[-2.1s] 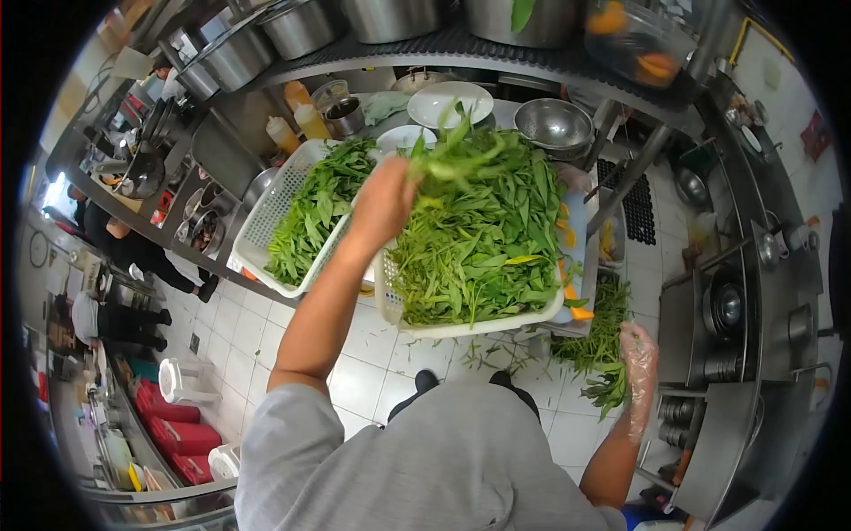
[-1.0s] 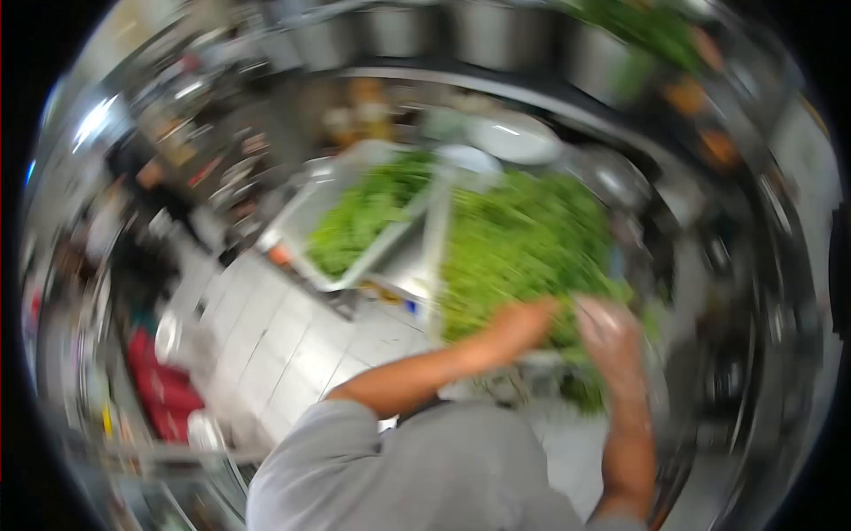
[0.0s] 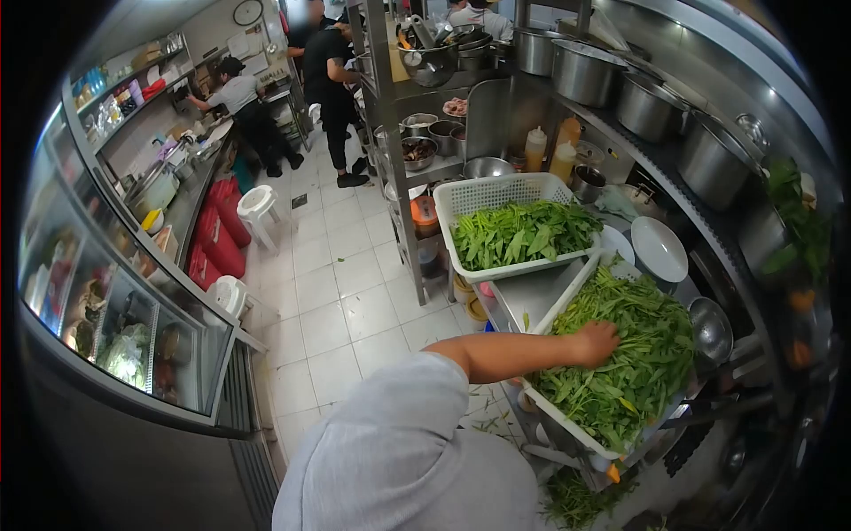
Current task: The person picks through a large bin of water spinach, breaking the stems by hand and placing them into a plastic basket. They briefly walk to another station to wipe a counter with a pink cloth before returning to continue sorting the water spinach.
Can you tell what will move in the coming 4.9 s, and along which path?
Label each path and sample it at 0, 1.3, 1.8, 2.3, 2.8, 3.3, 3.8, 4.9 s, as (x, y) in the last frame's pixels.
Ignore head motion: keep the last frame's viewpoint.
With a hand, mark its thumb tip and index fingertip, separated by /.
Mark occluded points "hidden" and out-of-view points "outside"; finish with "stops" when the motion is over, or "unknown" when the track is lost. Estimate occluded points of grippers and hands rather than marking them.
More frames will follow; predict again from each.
bunch of water spinach leaves: hidden (628, 474) (681, 371) (624, 400) (663, 466) (635, 486) (699, 428) hidden
long branching water spinach stalk: hidden (627, 306) (608, 338) (610, 361) (610, 339) (620, 317) (612, 368) hidden
left hand: (600, 353)/(612, 335) (590, 320)/(592, 324) (585, 352)/(586, 350) (586, 362)/(584, 359) (569, 325)/(565, 338) (576, 311)/(577, 321) (579, 356)/(580, 351) (656, 491)/(669, 469)
right hand: (678, 530)/(694, 524) (675, 427)/(675, 424) (625, 343)/(628, 342) (652, 335)/(651, 331) (730, 433)/(725, 421) (708, 448)/(699, 444) (648, 398)/(653, 392) (719, 476)/(725, 464)

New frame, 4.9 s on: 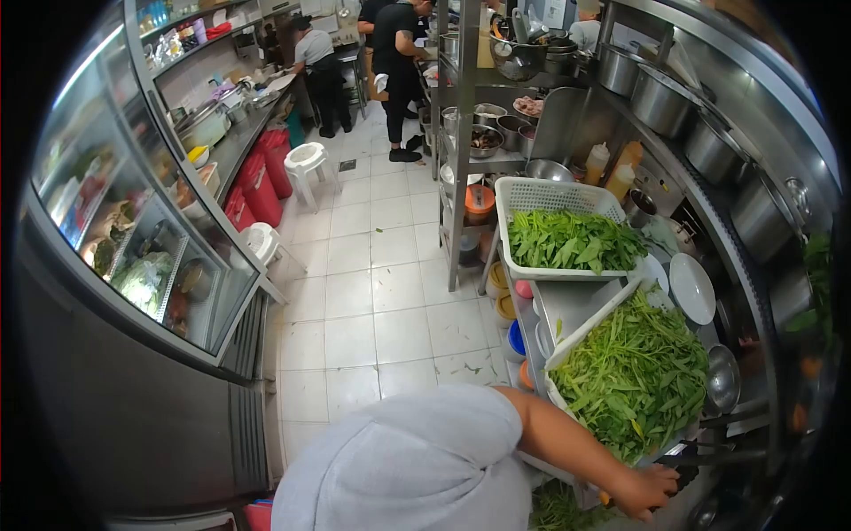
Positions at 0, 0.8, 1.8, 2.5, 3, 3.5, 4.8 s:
bunch of water spinach leaves: hidden (604, 311) (546, 198) hidden hidden hidden hidden
left hand: (643, 518)/(659, 500) (376, 278)/(380, 273) (288, 318)/(287, 324) (349, 128)/(350, 132) (295, 193)/(297, 198) (295, 124)/(297, 128) (317, 81)/(315, 83)
right hand: (704, 514)/(711, 505) (622, 243)/(620, 237) (576, 155)/(584, 154) (399, 158)/(403, 162) (358, 98)/(361, 101) (382, 123)/(382, 125) (347, 88)/(348, 88)

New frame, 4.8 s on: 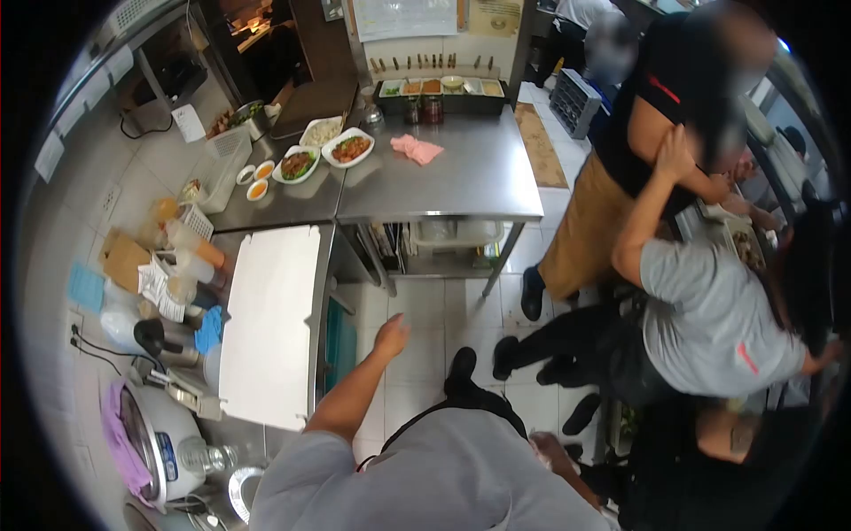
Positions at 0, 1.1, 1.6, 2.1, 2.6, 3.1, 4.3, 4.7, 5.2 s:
left hand: (409, 326)/(401, 314) (388, 117)/(374, 105) (385, 120)/(374, 107) (379, 123)/(368, 112) (380, 120)/(367, 111) (461, 97)/(456, 91) (486, 132)/(485, 137) (572, 142)/(569, 144) (575, 114)/(571, 117)
right hand: (530, 435)/(530, 439) (594, 326)/(577, 298) (552, 262)/(551, 266) (573, 321)/(570, 325) (558, 298)/(562, 306) (602, 152)/(600, 153) (634, 145)/(633, 145) (633, 136)/(636, 142) (638, 133)/(639, 135)

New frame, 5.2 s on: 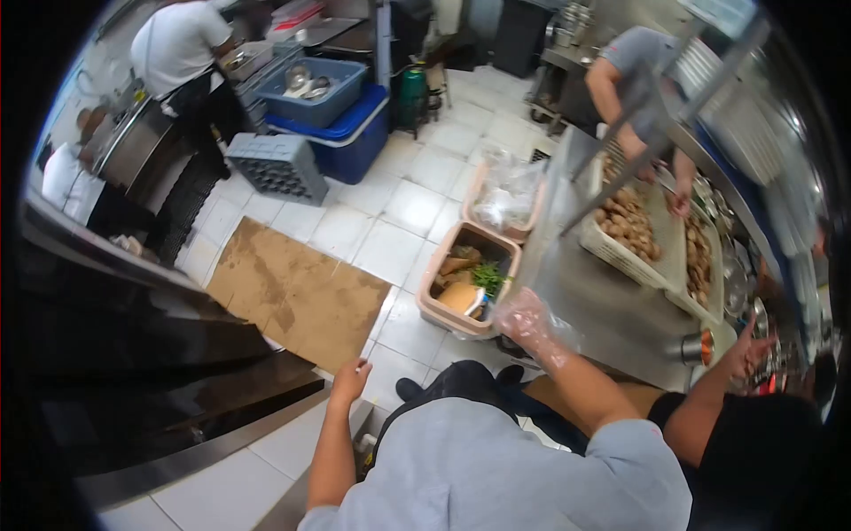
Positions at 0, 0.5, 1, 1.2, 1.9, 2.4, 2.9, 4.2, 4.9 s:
left hand: (371, 363)/(367, 361) (317, 369)/(315, 376) (283, 282)/(284, 287) (258, 215)/(261, 220) (326, 137)/(331, 141) (344, 83)/(344, 99) (363, 85)/(362, 95) (439, 32)/(445, 46) outside
right hand: (504, 312)/(509, 314) (390, 261)/(399, 266) (390, 208)/(399, 214) (413, 222)/(418, 225) (410, 150)/(416, 157) (365, 121)/(369, 127) (379, 150)/(380, 157) (415, 173)/(408, 184) (417, 158)/(418, 162)

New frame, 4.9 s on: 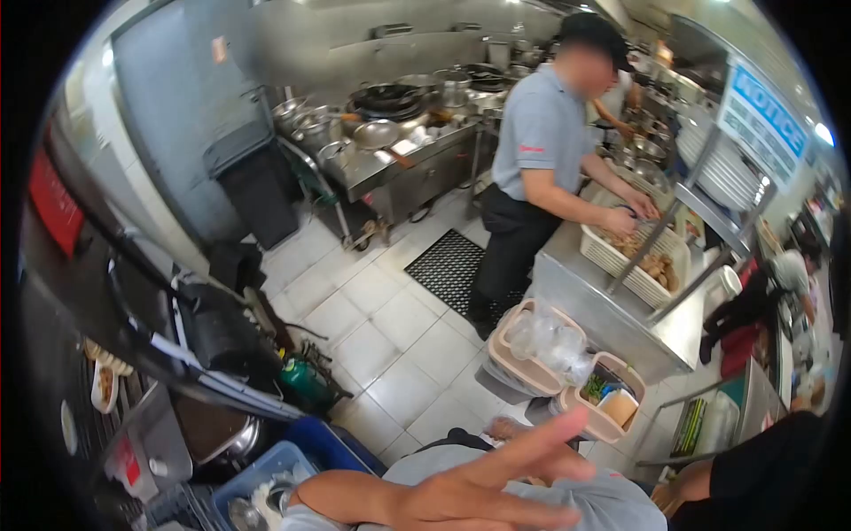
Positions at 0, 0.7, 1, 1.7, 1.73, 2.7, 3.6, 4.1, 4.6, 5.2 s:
left hand: outside/(575, 522) (531, 527)/(536, 529) (564, 497)/(559, 498) (527, 408)/(522, 400) (537, 403)/(533, 395) (697, 395)/(694, 393) (710, 367)/(706, 366) (702, 340)/(699, 339) (708, 323)/(703, 324) (712, 291)/(707, 292)
right hand: (489, 428)/(490, 428) (514, 473)/(517, 473) (529, 474)/(532, 475) (586, 467)/(585, 469) (589, 460)/(588, 465) (680, 444)/(674, 450) (753, 375)/(748, 375) (781, 442)/(785, 446) (770, 457)/(768, 460) (740, 345)/(737, 344)

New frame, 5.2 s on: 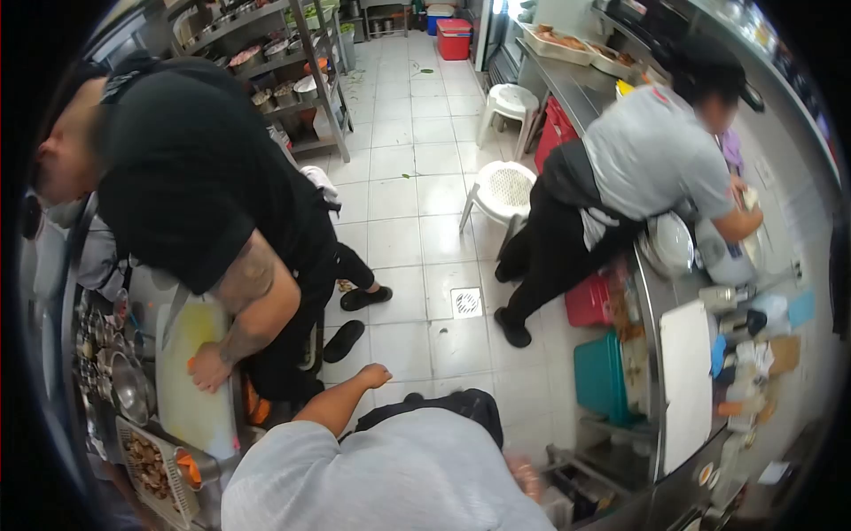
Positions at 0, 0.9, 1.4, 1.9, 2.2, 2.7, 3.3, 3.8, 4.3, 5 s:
large white bin of water spinach: hidden hidden hidden hidden (315, 4) (315, 4) (315, 4) (315, 4) outside outside
left hand: (391, 373)/(385, 374) (387, 223)/(382, 237) unknown
right hand: (504, 461)/(503, 449) (485, 166)/(487, 173) unknown

